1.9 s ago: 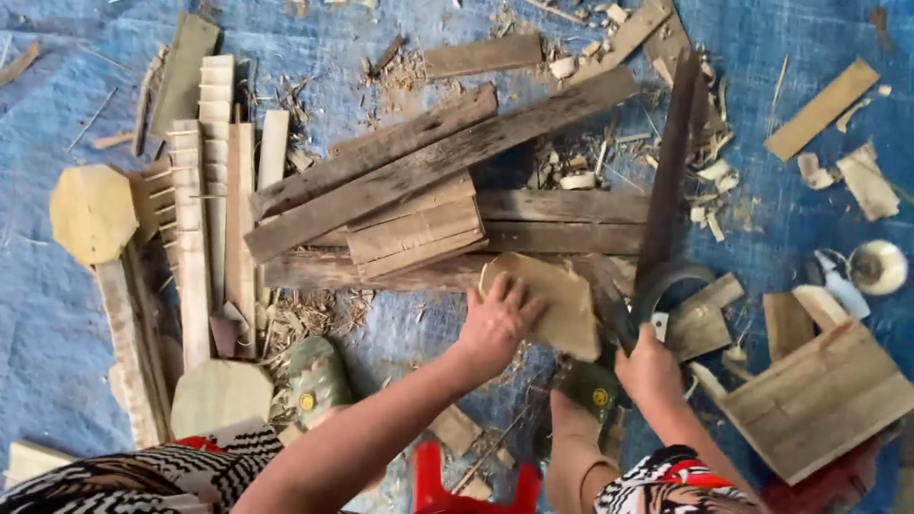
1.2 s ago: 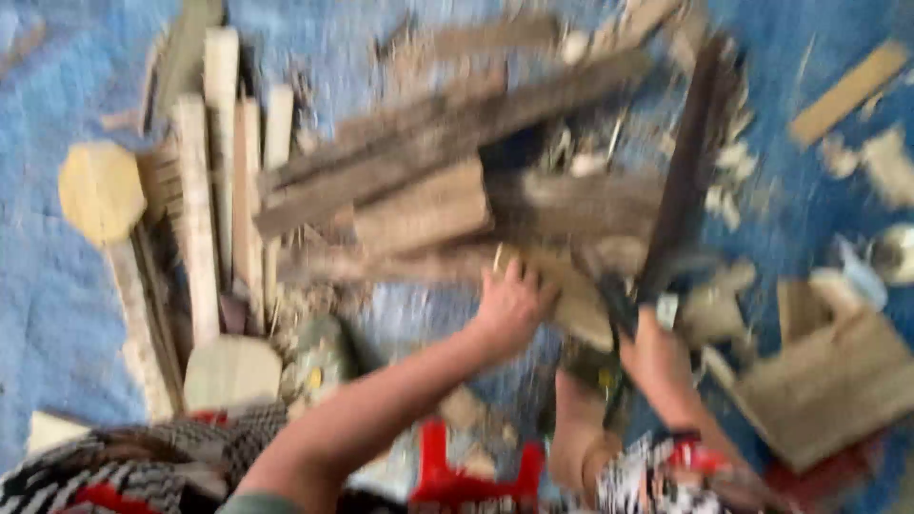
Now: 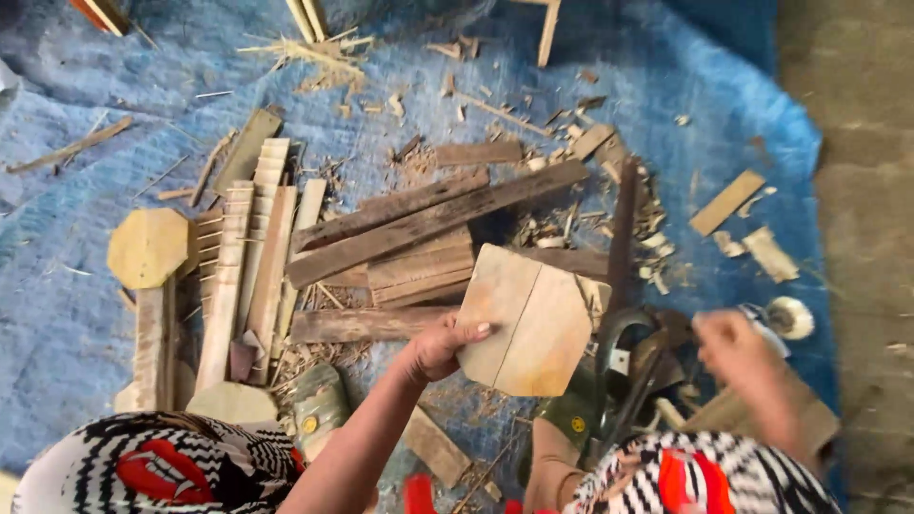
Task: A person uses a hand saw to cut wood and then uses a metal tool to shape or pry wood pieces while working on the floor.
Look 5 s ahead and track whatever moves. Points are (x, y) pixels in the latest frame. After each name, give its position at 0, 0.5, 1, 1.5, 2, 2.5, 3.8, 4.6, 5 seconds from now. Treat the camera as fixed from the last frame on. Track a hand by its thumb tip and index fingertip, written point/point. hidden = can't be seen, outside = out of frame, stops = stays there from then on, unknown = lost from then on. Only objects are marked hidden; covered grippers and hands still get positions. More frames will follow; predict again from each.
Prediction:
pale octagonal wood piece: (526, 321) (544, 312) (554, 326) (533, 319) (509, 356) (499, 319) (484, 382) stops
wide rectangular wood board: (421, 268) (421, 268) (421, 268) (421, 268) (421, 268) (421, 268) (421, 268) (425, 288) (419, 304)
left hand: (486, 333)/(498, 329) (496, 320)/(499, 320) (502, 324)/(512, 323) (486, 296)/(498, 297) (480, 316)/(492, 313) (455, 307)/(472, 291) (443, 307)/(449, 317) (399, 302)/(413, 309) (396, 314)/(395, 333)
right hand: (702, 326)/(705, 336) (607, 261)/(637, 272) (637, 220)/(612, 258) (586, 271)/(594, 287) (557, 392)/(578, 399) (570, 377)/(575, 320) (656, 394)/(644, 349) (659, 381)/(640, 343) (653, 380)/(636, 338)

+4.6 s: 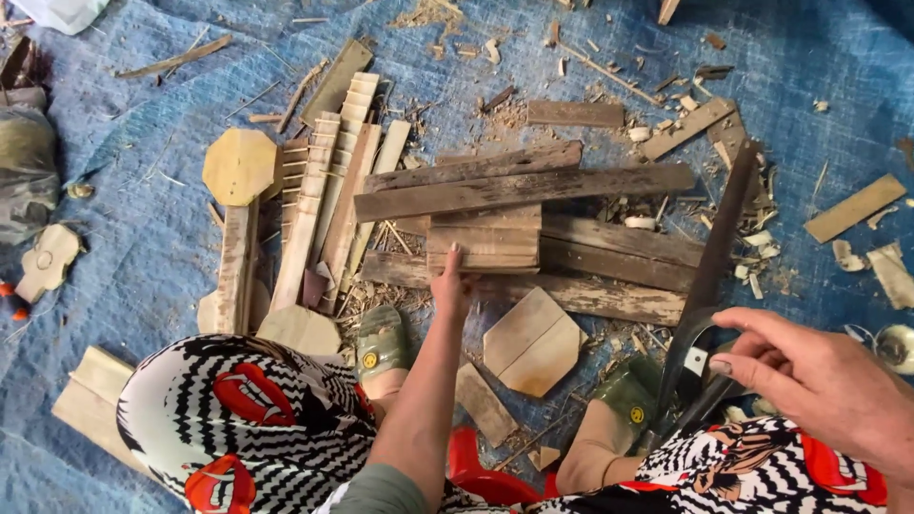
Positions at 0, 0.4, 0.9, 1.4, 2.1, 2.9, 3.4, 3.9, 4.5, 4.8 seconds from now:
pale octagonal wood piece: (533, 343) (533, 343) (533, 343) (533, 343) (533, 343) (533, 343) (539, 358) (544, 356) (571, 313) (524, 236)
long dark plank: (526, 190) (526, 190) (533, 208) (524, 215) (523, 221) (520, 261) stops
shorter weathered dark plank: (473, 167) (473, 167) (480, 181) (471, 187) (472, 196) (487, 225) stops
wide rectangular wood board: (484, 240) (476, 256) (470, 283) stops
left hand: (452, 250)/(463, 260) (447, 262)/(441, 280) (496, 235)/(486, 168) (470, 247)/(476, 172) (455, 258)/(465, 183) (492, 242)/(485, 218) (529, 369)/(514, 317) (536, 357)/(509, 328) (541, 317)/(531, 314) (490, 228)/(477, 227)
right hand: (738, 369)/(720, 329) (731, 367)/(717, 323) (725, 385)/(714, 334) (722, 376)/(710, 327) (744, 363)/(730, 316) (771, 377)/(756, 325) unknown

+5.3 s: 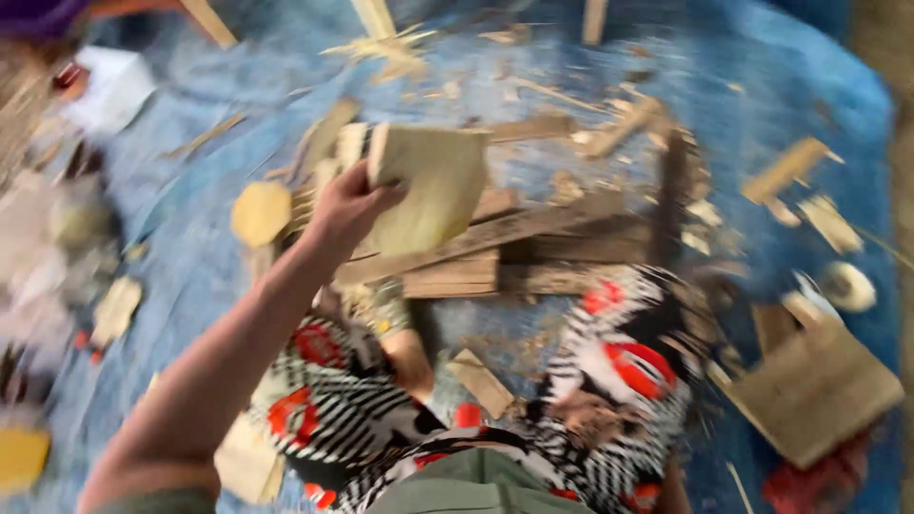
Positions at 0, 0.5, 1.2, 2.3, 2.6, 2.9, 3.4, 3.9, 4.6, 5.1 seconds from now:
pale octagonal wood piece: (426, 186) (379, 217) (372, 239) (366, 249) (360, 250) (361, 247) (351, 246) (364, 249) stops
long-handled hooked blade: hidden hidden (453, 256) (440, 252) (450, 265) (434, 251) (451, 263) (438, 248) (444, 261) (455, 267)
left hand: (403, 194)/(392, 175) (371, 235)/(372, 214) (379, 262)/(373, 247) (389, 249)/(394, 259) (391, 246)/(396, 256) (391, 249)/(395, 258) (392, 241)/(395, 251) (396, 246)/(399, 254) (395, 244)/(400, 250) (398, 241)/(402, 247)

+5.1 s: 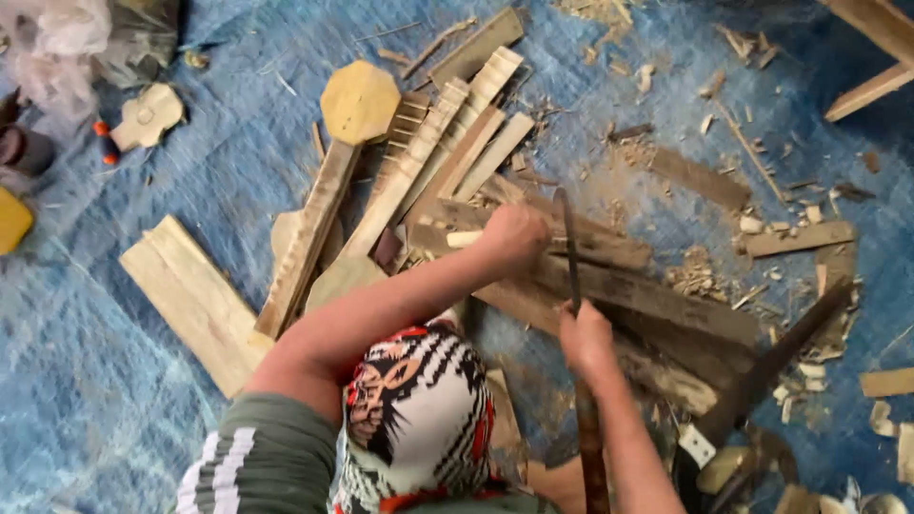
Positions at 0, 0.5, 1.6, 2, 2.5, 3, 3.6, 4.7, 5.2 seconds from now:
pale octagonal wood piece: (500, 240) (499, 234) (502, 224) (497, 223) (492, 224) (493, 219) (491, 213) (488, 214) (485, 223)
long-handled hooked blade: (577, 306) (579, 296) (576, 291) (575, 301) (592, 280) (569, 293) (570, 282) stops
left hand: (528, 230)/(528, 238) (524, 226)/(523, 236) (524, 219)/(524, 229) (519, 221)/(521, 227) (521, 213)/(520, 222) (518, 211)/(517, 222) (524, 215)/(521, 226) (519, 213)/(515, 217) (512, 214)/(513, 222)
right hand: (566, 303)/(563, 307) (561, 301)/(562, 308) (564, 297)/(570, 304) (549, 297)/(552, 303) (573, 294)/(573, 297) (548, 293)/(549, 297) (557, 292)/(556, 303) (543, 286)/(542, 292) (550, 284)/(549, 284)

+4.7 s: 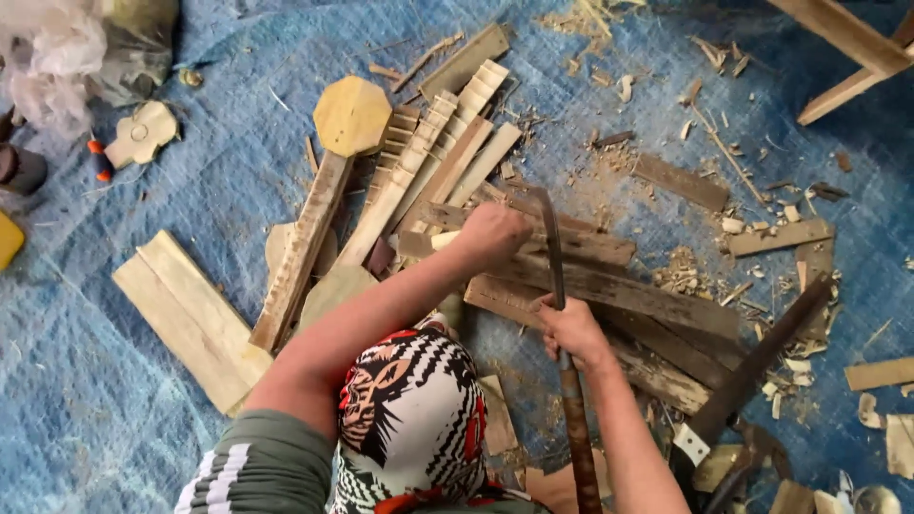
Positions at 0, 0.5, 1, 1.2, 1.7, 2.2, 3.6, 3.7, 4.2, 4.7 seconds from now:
pale octagonal wood piece: (486, 238) (483, 247) (483, 249) (484, 254) (482, 263) (482, 258) (488, 257) (489, 255) (495, 249) (492, 256)
long-handled hooked blade: (560, 304) (559, 306) (560, 300) (556, 299) (544, 300) (552, 301) (564, 339) (567, 339) (590, 331) (564, 337)
left hand: (515, 238)/(512, 242) (509, 238)/(509, 246) (511, 243)/(508, 248) (511, 242)/(509, 249) (510, 247)/(507, 256) (508, 249)/(505, 259) (511, 251)/(503, 261) (510, 252)/(504, 259) (517, 244)/(515, 252) (519, 250)/(515, 254)
right hand: (539, 306)/(538, 312) (545, 305)/(544, 305) (546, 298)/(541, 308) (547, 297)/(539, 308) (543, 303)/(546, 312) (544, 308)/(544, 311) (542, 373)/(550, 369) (546, 375)/(553, 372) (555, 367)/(572, 359) (547, 358)/(553, 359)

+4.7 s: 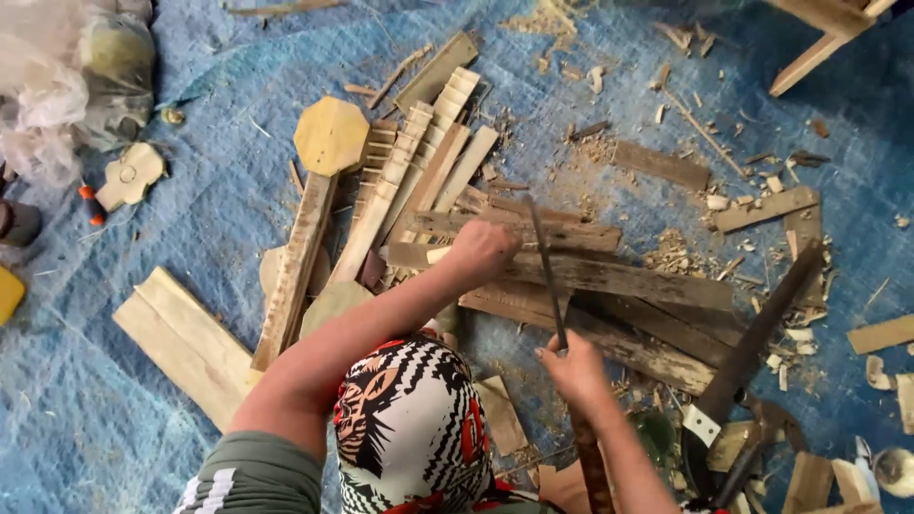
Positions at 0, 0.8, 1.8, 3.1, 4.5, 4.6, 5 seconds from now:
long-handled hooked blade: (560, 328) (576, 310) (586, 315) (554, 331) (582, 318) (566, 315) (543, 322)
right hand: (545, 351)/(551, 352) (553, 347)/(561, 342) (544, 346)/(564, 338) (537, 347)/(540, 348) (546, 347)/(556, 345) (540, 349)/(550, 349) (530, 352)/(531, 354)

